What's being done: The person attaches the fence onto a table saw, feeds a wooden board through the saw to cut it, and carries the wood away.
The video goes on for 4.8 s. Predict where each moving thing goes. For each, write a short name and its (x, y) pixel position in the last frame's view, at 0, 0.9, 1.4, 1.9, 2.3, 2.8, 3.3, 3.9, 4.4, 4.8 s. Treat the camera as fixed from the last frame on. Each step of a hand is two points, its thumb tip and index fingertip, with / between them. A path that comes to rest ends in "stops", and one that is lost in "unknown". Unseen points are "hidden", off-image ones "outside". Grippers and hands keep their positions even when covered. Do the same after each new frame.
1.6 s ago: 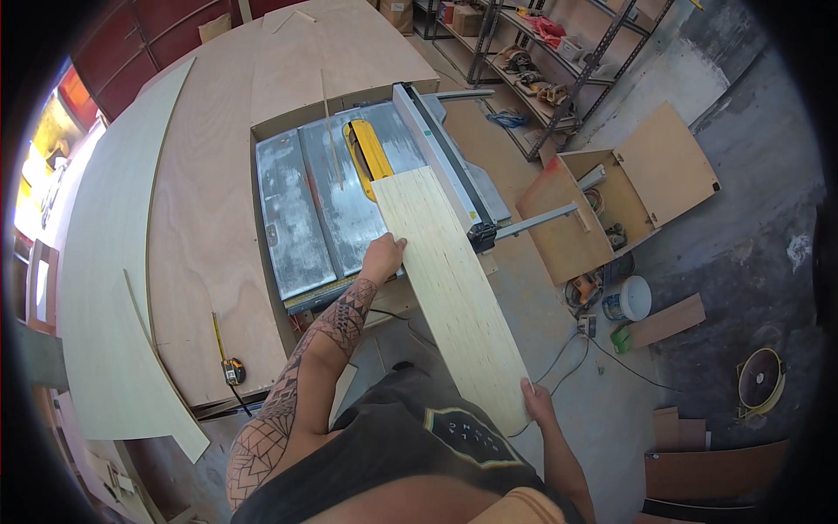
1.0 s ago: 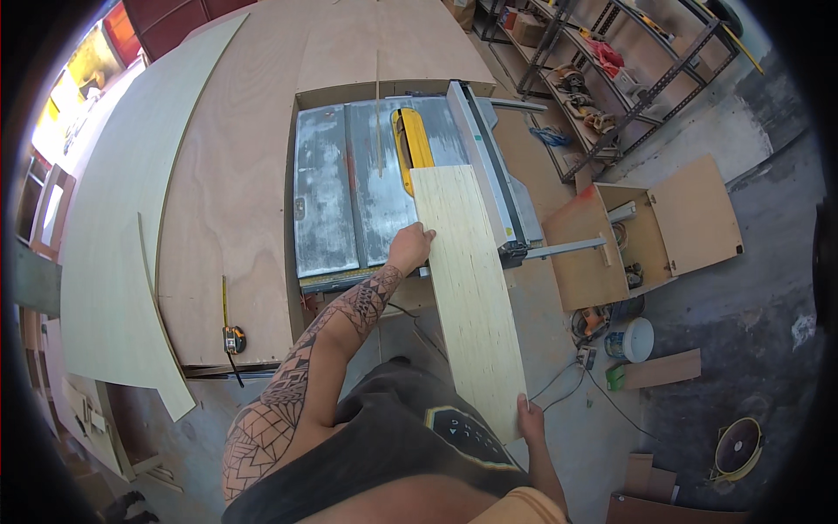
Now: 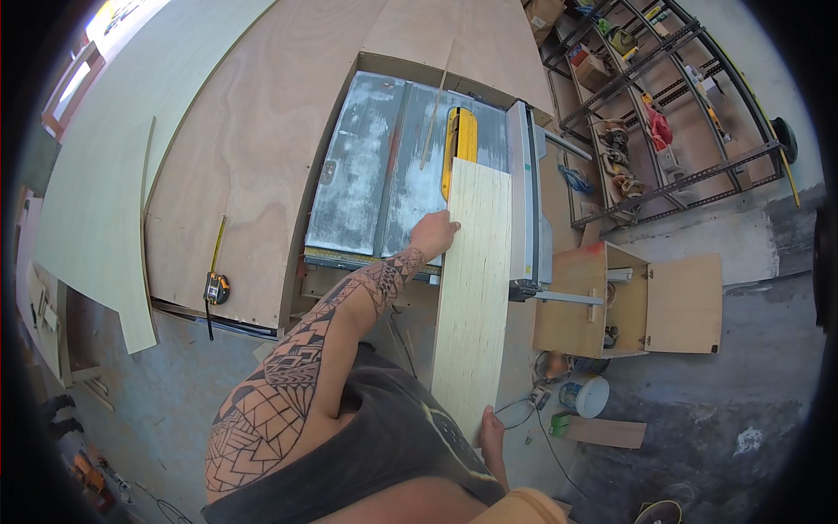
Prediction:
pale plywood board: (473, 293) (470, 287) (488, 303) (487, 316) (476, 324) (471, 332) (466, 326) (469, 313) (472, 293) (475, 279)
left hand: (459, 225)/(445, 226) (460, 230)/(442, 231) (500, 253)/(481, 248) (496, 265)/(478, 259) (471, 285)/(455, 283) (459, 290)/(447, 290) (456, 269)/(433, 271) (458, 244)/(435, 245) (461, 222)/(439, 225) (462, 211)/(442, 216)
right hand: (488, 407)/(478, 418) (477, 392)/(469, 397) (486, 411)/(468, 413) (486, 421)/(469, 423) (481, 432)/(473, 435) (486, 437)/(476, 443) (482, 434)/(475, 444) (486, 417)/(479, 427) (490, 398)/(482, 410) (493, 386)/(485, 400)

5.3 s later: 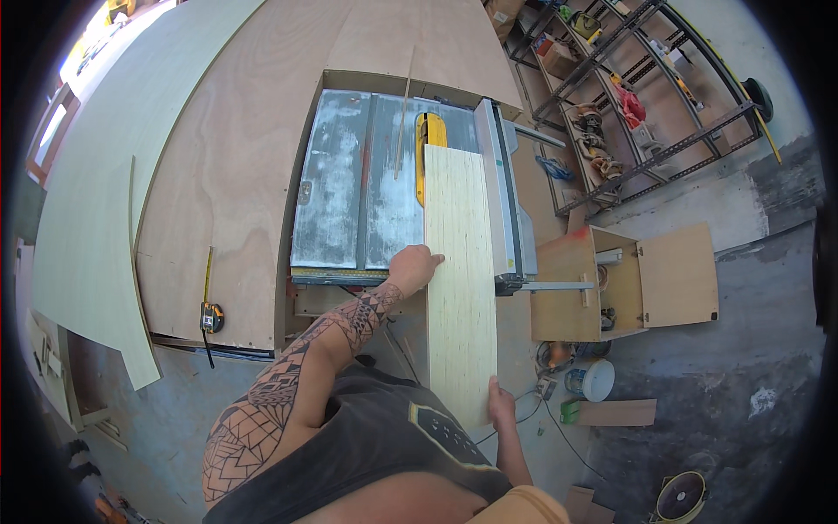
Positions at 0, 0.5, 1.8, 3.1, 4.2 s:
pale plywood board: (461, 276) (462, 257) (461, 223) (455, 200) (453, 162)
left hand: (445, 259)/(423, 264) (444, 229)/(424, 236) (445, 224)/(426, 232) (442, 264)/(421, 266) (440, 261)/(419, 261)
right hand: (495, 377)/(490, 391) (494, 351)/(489, 368) (494, 308)/(493, 326) (470, 326)/(465, 278) (467, 274)/(461, 223)

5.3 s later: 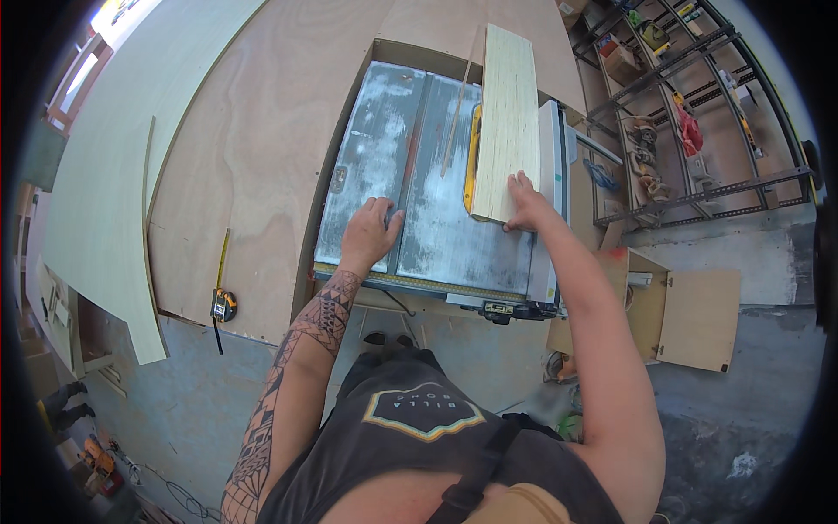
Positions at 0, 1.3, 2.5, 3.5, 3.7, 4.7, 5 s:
pale plywood board: (507, 118) (504, 58) (541, 82) (225, 358) (225, 386) (131, 288) (144, 307)
left hand: (400, 214)/(390, 208) (389, 216)/(383, 213) (389, 209)/(381, 203) (248, 361)/(248, 346) (244, 391)/(248, 373) (167, 392)/(181, 380) (164, 391)/(178, 387)
right hand: (509, 232)/(513, 174) (514, 121)/(514, 93) (568, 134)/(554, 159) (377, 351)/(393, 329) (349, 376)/(359, 354) (373, 281)/(371, 277) (371, 308)/(370, 310)

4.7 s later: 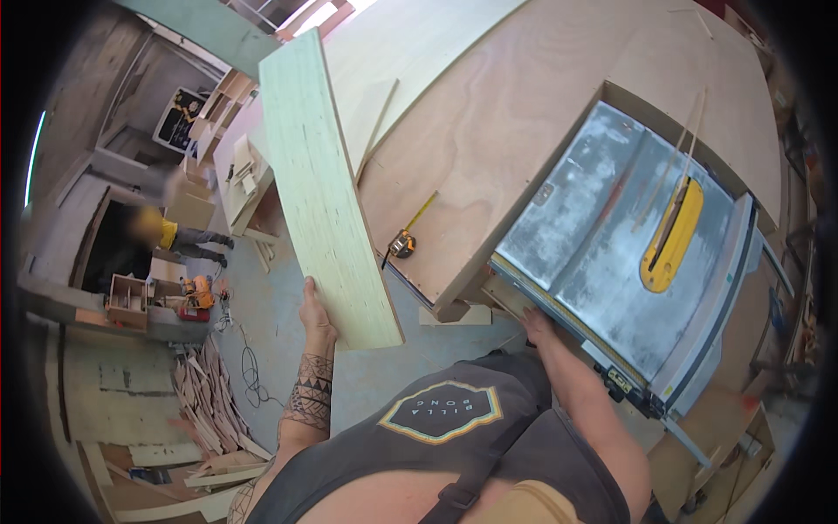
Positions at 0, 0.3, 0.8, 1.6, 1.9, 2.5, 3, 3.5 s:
pale plywood board: (323, 196) (326, 216) (326, 194) (342, 190) (308, 195) (252, 218) (223, 258) (233, 311)
yellow and black tape measure: (402, 245) (402, 245) (402, 245) (444, 230) (428, 181) (298, 142) (235, 208) hidden
left hand: (306, 280)/(323, 281) (303, 280)/(316, 286) (306, 233)/(309, 239) (340, 231)/(353, 228) (301, 232)/(312, 230) (235, 260)/(242, 252) (220, 309)/(224, 307) (233, 338)/(235, 342)
right hand: (532, 303)/(533, 300) (518, 325)/(516, 327) (422, 276)/(439, 271) (453, 223)/(468, 220) (456, 165)/(455, 163) (314, 123)/(315, 122) (241, 198)/(245, 202) (263, 265)/(275, 265)

